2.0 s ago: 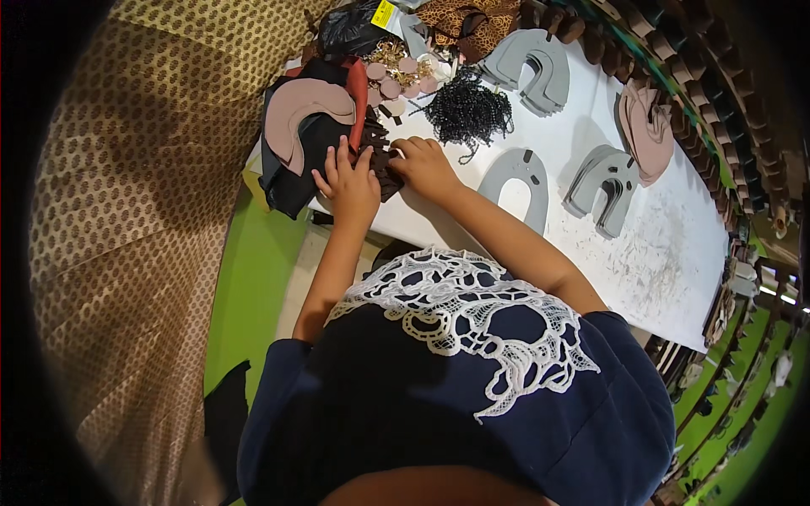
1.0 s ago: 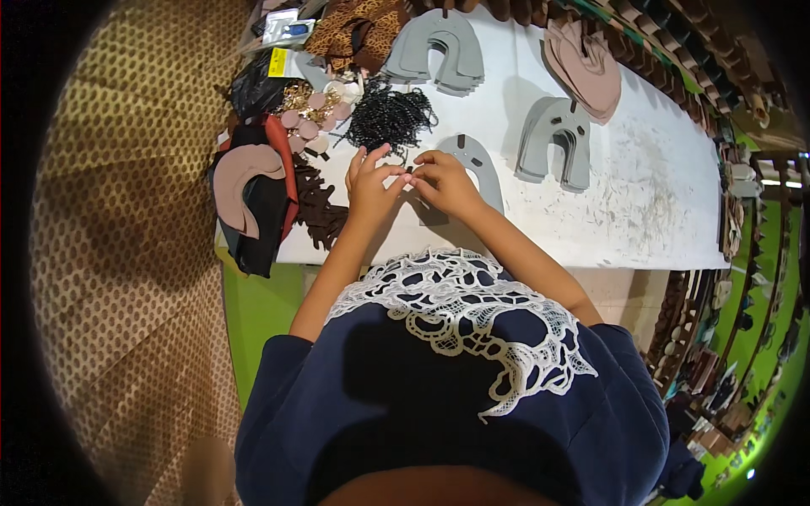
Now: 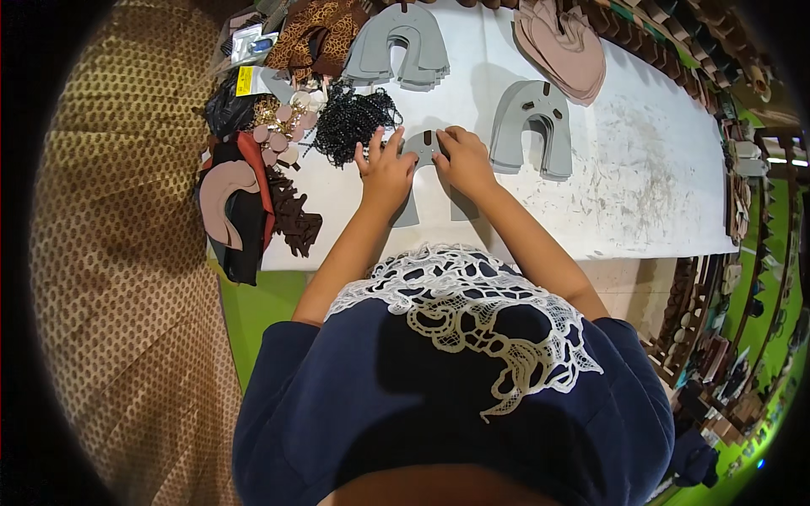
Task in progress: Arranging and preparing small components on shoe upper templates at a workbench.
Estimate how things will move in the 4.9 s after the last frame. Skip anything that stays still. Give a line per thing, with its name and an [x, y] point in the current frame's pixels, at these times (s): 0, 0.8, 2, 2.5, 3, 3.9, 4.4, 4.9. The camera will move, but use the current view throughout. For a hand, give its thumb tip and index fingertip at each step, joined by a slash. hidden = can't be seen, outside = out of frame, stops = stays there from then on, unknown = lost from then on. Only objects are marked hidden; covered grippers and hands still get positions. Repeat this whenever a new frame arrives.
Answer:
left hand: [411, 166]/[412, 161] [409, 179]/[416, 159] [416, 187]/[412, 167] [417, 187]/[400, 156] [417, 187]/[401, 156] [417, 189]/[412, 160] [413, 178]/[411, 155] [413, 180]/[411, 155]
right hand: [438, 157]/[439, 137] [419, 163]/[432, 146] [425, 150]/[427, 145] [432, 147]/[430, 138] [435, 145]/[433, 135] [437, 146]/[445, 135] [452, 174]/[450, 161] [453, 175]/[455, 155]

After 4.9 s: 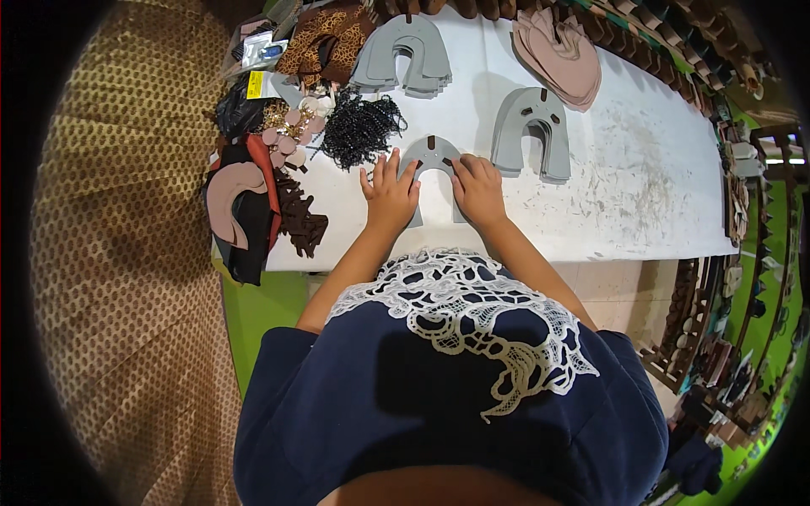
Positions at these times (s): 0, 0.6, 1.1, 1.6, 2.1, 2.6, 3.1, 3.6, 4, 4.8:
gray U-shaped shoe upper: [432, 156] [432, 155] [434, 159] [504, 158] [541, 107] stops
small dark brown tab: [419, 163] [416, 164] [415, 164] [480, 161] [521, 108] hidden hidden hidden [528, 111] [528, 111]
small dark brown tab: [447, 162] [447, 162] [449, 163] [517, 165] [549, 118] hidden hidden hidden [555, 118] [555, 118]
left hand: [416, 185]/[414, 161] [404, 175]/[398, 167] [401, 174]/[394, 169] [460, 166]/[451, 164] [504, 114]/[496, 114] [526, 128]/[532, 98] [523, 130]/[527, 100] [521, 131]/[518, 93] [450, 128]/[439, 105] [368, 85]/[370, 78]
right hand: [455, 180]/[456, 161] [456, 180]/[464, 155] [465, 167]/[468, 161] [533, 172]/[538, 168] [559, 123]/[561, 121] [529, 125]/[538, 97] [523, 130]/[530, 100] [529, 127]/[541, 97] [494, 142]/[498, 107] [448, 86]/[437, 70]

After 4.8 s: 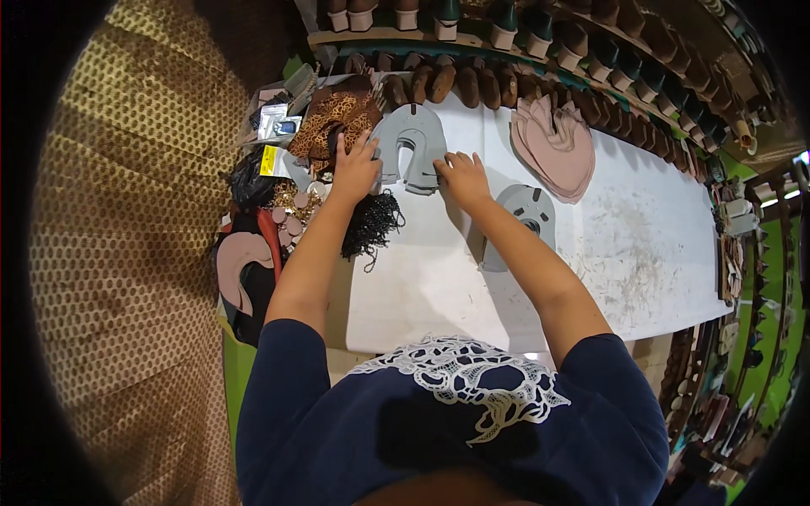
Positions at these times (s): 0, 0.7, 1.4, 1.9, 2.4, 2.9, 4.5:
gray U-shaped shoe upper: [410, 124] [415, 163] [427, 257] stops
left hand: [372, 173]/[374, 166] [383, 199]/[382, 196] [408, 314]/[405, 296] [425, 271]/[421, 243] [417, 295]/[403, 264] [425, 287]/[415, 256] [305, 295]/[303, 287]
right hand: [446, 179]/[437, 162] [462, 205]/[458, 200] [453, 307]/[451, 291] [430, 270]/[434, 244] [441, 298]/[452, 268] [423, 259]/[433, 233] [339, 298]/[335, 290]

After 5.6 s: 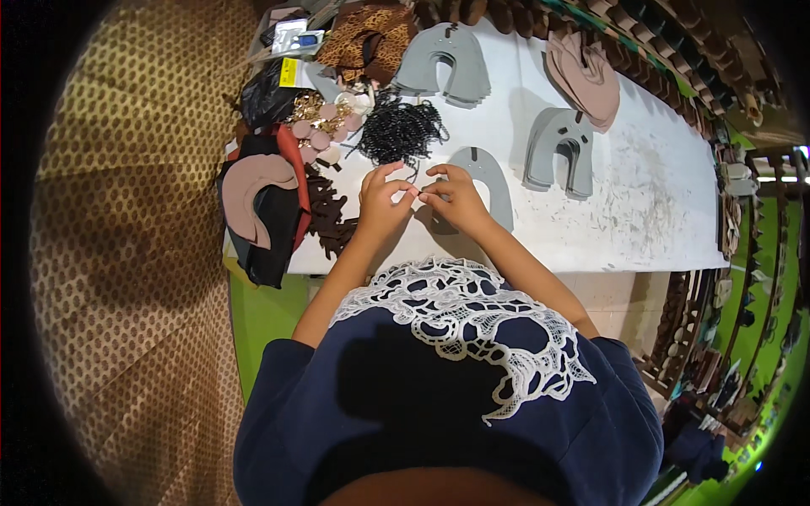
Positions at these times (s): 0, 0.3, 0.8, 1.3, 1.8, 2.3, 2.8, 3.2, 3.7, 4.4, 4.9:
small dark brown tab: [416, 191] [450, 188] [468, 195] [466, 175] hidden hidden hidden hidden hidden hidden hidden
small dark brown tab: [420, 192] [455, 188] [476, 195] [480, 178] [480, 173] [483, 174] hidden hidden hidden [482, 176] [482, 176]
left hand: [414, 194]/[411, 190] [445, 190]/[441, 186] [468, 197]/[463, 192] [470, 179]/[468, 174] [462, 171]/[456, 146] [460, 168]/[456, 150] [469, 171]/[463, 162] [476, 175]/[467, 170] [468, 201]/[474, 179] [474, 185]/[469, 173] [478, 163]/[461, 161]
right hand: [424, 199]/[426, 195] [458, 195]/[462, 188] [480, 200]/[481, 194] [487, 181]/[489, 179] [488, 178]/[490, 176] [484, 182]/[484, 175] [479, 190]/[482, 181] [477, 193]/[484, 183] [490, 206]/[497, 187] [485, 210]/[493, 183] [484, 209]/[491, 183]

